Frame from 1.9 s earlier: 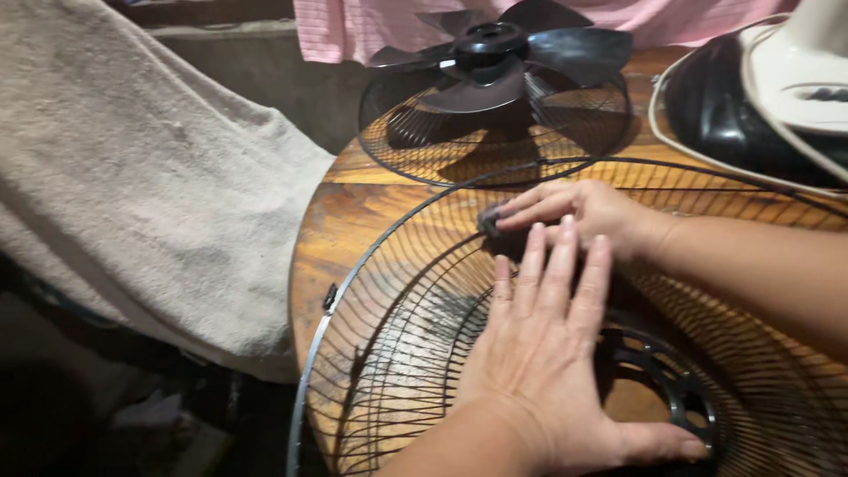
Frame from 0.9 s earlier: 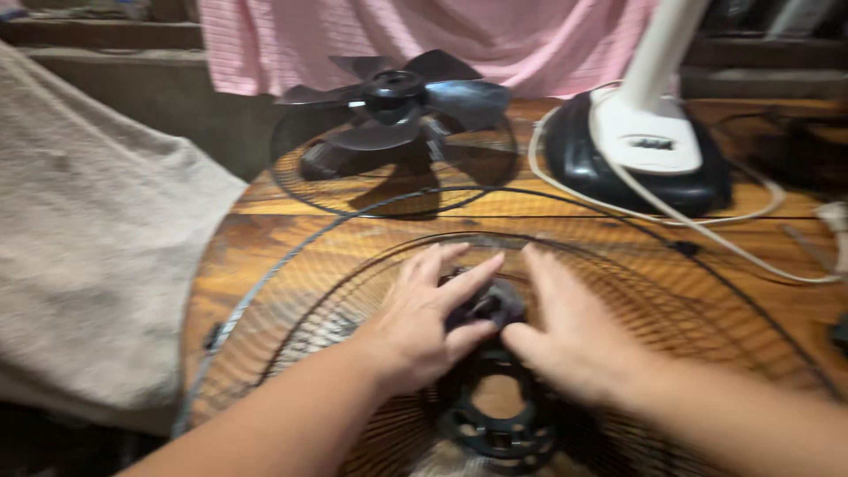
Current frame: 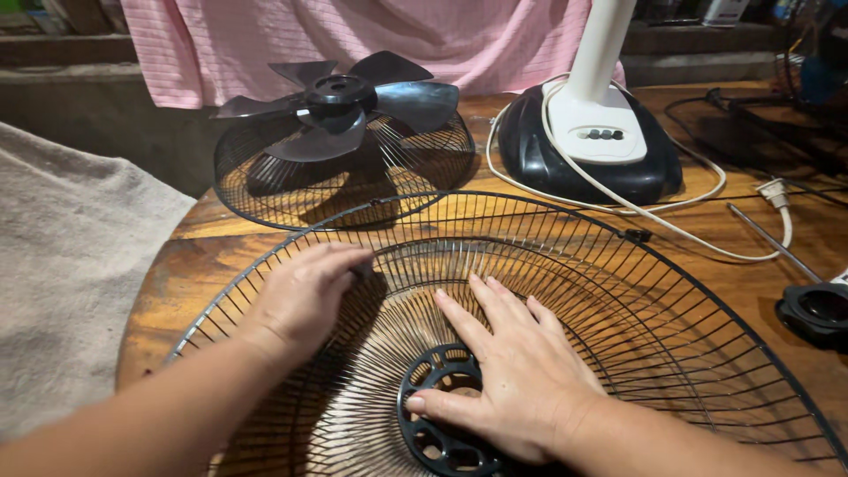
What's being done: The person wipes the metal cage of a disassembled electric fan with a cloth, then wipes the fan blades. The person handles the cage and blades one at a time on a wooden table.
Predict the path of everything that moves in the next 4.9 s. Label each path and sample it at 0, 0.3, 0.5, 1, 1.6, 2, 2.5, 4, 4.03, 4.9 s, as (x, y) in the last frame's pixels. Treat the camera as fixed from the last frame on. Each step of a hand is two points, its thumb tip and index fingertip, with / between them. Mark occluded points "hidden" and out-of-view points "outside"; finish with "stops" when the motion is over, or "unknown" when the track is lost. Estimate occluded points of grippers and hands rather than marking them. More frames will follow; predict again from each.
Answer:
large black wire fan cage: (457, 404) (457, 403) (458, 406) (483, 398) (525, 343) (511, 345) (520, 344) (521, 327) (518, 331) (494, 314)
small dark grey cloth: (360, 269) (377, 319) (380, 306) (351, 279) (377, 249) (417, 268) (390, 287) (376, 317) (374, 312) (361, 358)
left hand: (346, 278)/(366, 254) (385, 338)/(396, 289) (367, 316)/(385, 289) (327, 307)/(360, 272) (374, 267)/(385, 243) (418, 300)/(435, 265) (402, 324)/(399, 287) (322, 333)/(295, 296) (322, 332)/(296, 291) (306, 313)/(303, 281)
right hand: (417, 405)/(447, 288) (422, 406)/(446, 290) (423, 408)/(447, 292) (453, 391)/(471, 283) (483, 332)/(484, 250) (459, 378)/(461, 279) (461, 378)/(468, 280) (364, 384)/(364, 336) (364, 379)/(366, 330) (389, 422)/(346, 366)

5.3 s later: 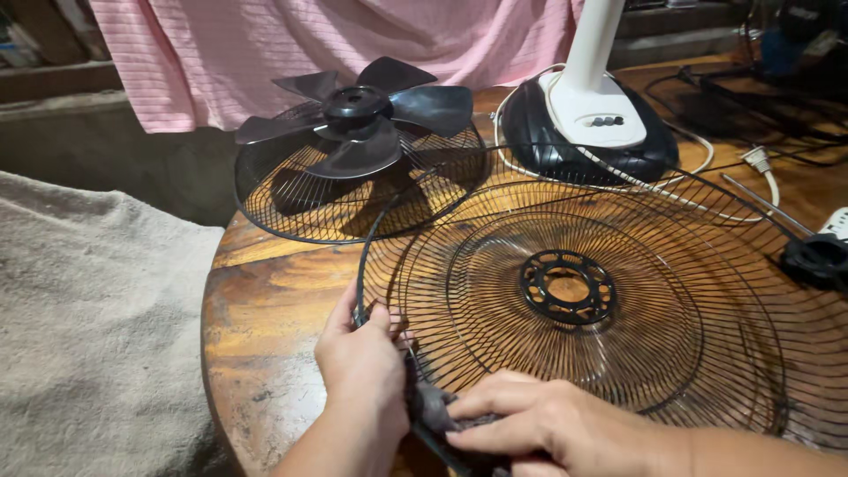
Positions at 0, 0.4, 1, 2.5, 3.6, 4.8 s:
large black wire fan cage: (567, 288) (561, 295) (568, 303) (584, 318) (563, 314) (588, 343)
small dark grey cloth: (437, 411) (468, 356) (427, 402) (508, 435) (535, 449) outside
left hand: (380, 306)/(367, 283) (374, 301)/(350, 279) (375, 384)/(391, 361) outside/(395, 427) (388, 451)/(365, 400) (357, 422)/(354, 432)
right hand: (518, 468)/(463, 436) (524, 440)/(469, 380) (486, 453)/(436, 430) (549, 473)/(529, 453) (594, 474)/(557, 466) outside

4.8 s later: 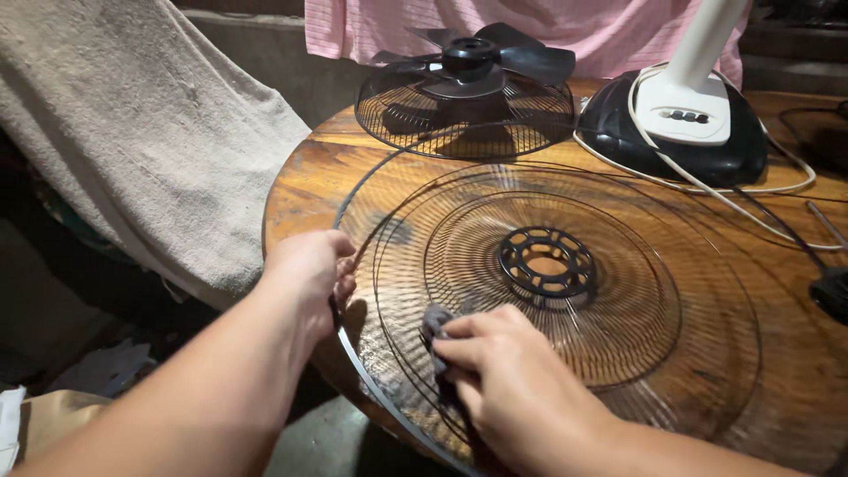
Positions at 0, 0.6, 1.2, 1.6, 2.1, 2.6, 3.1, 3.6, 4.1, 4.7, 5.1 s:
large black wire fan cage: (547, 265) (532, 243) (533, 245) (543, 248) (534, 248) (540, 253) (537, 249) (517, 242) (519, 263) (525, 245) (538, 247)
small dark grey cloth: (439, 331) (406, 331) (421, 350) (469, 313) (405, 348) (485, 397) (561, 374) (527, 220) (489, 225) (509, 193) (522, 244)
left hand: (353, 245)/(349, 250) (350, 275)/(354, 253) (350, 272)/(356, 236) (378, 255)/(358, 251) (371, 303)/(356, 238) (367, 290)/(356, 241) (359, 298)/(325, 246) (528, 321)/(438, 199) (543, 337)/(458, 222) (545, 338)/(457, 218) (553, 337)/(461, 220)
right hand: (456, 381)/(440, 348) (437, 361)/(410, 343) (474, 386)/(437, 360) (499, 352)/(476, 326) (445, 385)/(409, 362) (548, 433)/(502, 407) (626, 398)/(573, 376) (528, 255)/(520, 217) (500, 253)/(491, 237) (506, 216)/(502, 207) (550, 282)/(527, 260)

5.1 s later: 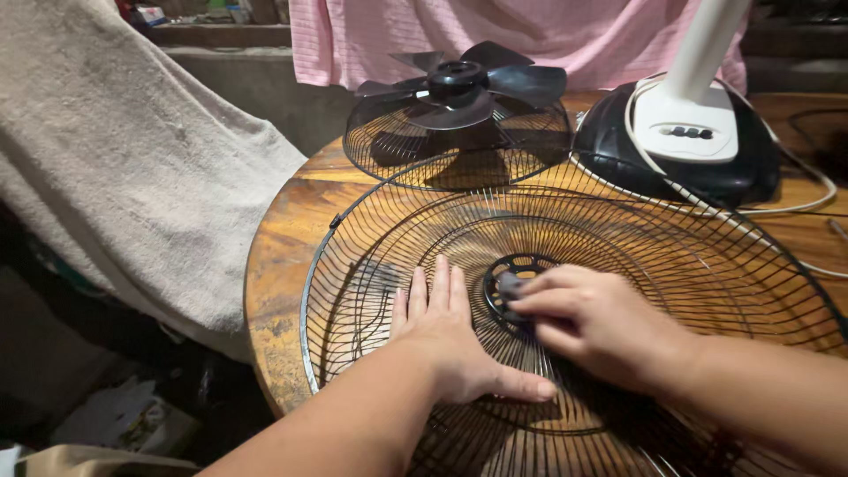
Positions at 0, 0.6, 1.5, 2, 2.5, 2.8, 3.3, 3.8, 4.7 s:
large black wire fan cage: (527, 294) (535, 300) (561, 243) (531, 128) (439, 42) (417, 37) (399, 60) (403, 57) (478, 61)
small dark grey cloth: (511, 288) (513, 290) (570, 258) outside outside outside outside outside outside
left hand: (546, 402)/(446, 263) (530, 400)/(455, 275) (371, 165)/(381, 163) outside outside outside outside outside outside
right hand: (544, 330)/(518, 305) (528, 338)/(512, 316) (573, 280)/(575, 260) outside outside outside outside outside outside

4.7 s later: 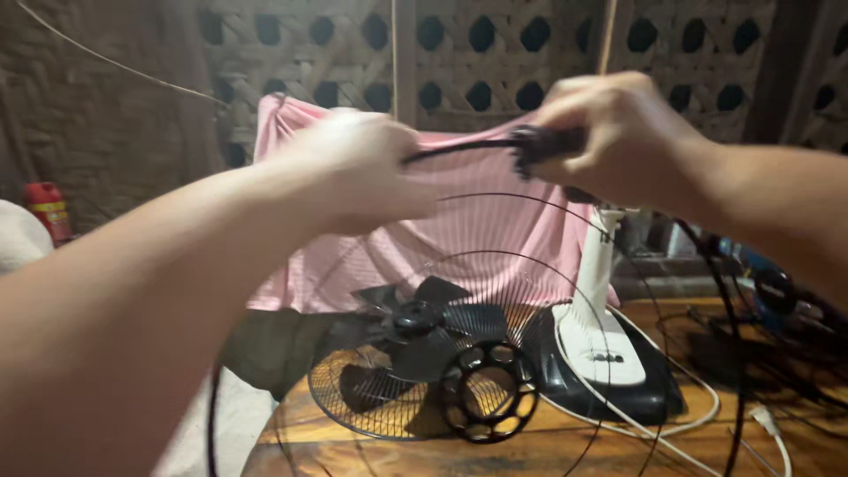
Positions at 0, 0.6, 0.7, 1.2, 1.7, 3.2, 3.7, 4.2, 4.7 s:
large black wire fan cage: (486, 391) (514, 390) (530, 403) (559, 404) (567, 399) (541, 380) (544, 379) (523, 386) (546, 403)
small dark grey cloth: (543, 146) (538, 160) (542, 161) (659, 159) (786, 215) (688, 115) (660, 202) (781, 289) (687, 248)
left hand: (417, 204)/(395, 183) (395, 230)/(404, 237) (410, 231)/(418, 237) (482, 209)/(484, 222) (475, 221)/(480, 229) (542, 203)/(530, 206) (513, 209)/(499, 217) (467, 229)/(454, 238) (470, 256)/(469, 252)
right hand: (535, 172)/(529, 153) (519, 185)/(515, 134) (528, 195)/(533, 162) (636, 184)/(645, 147) (746, 230)/(772, 235) (651, 122)/(661, 117) (633, 213)/(656, 209) (735, 311)/(775, 306) (668, 264)/(693, 245)

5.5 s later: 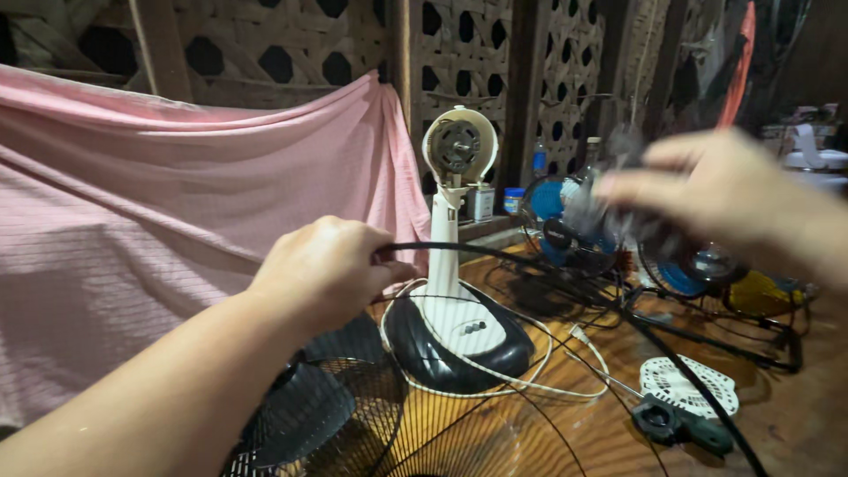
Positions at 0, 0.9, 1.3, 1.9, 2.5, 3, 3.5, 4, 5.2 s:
large black wire fan cage: (464, 444) (495, 453) (449, 471) (443, 476) (432, 448) (467, 468) outside outside outside
small dark grey cloth: (623, 199) (545, 253) (638, 305) (577, 300) (623, 316) (569, 273) (627, 375) (600, 291) (613, 372)
left hand: (415, 273)/(389, 269) (379, 299)/(352, 311) (292, 305)/(259, 331) (350, 310)/(325, 252) (430, 294)/(403, 288) (403, 275)/(371, 289) (315, 314)/(281, 324) (319, 326)/(273, 333) outside
right hand: (586, 195)/(584, 206) (539, 271)/(544, 251) (620, 327)/(642, 317) (578, 316)/(575, 309) (577, 292)/(601, 319) (548, 302)/(572, 287) (611, 382)/(629, 379) (589, 294)/(590, 298) (602, 376)/(607, 372)

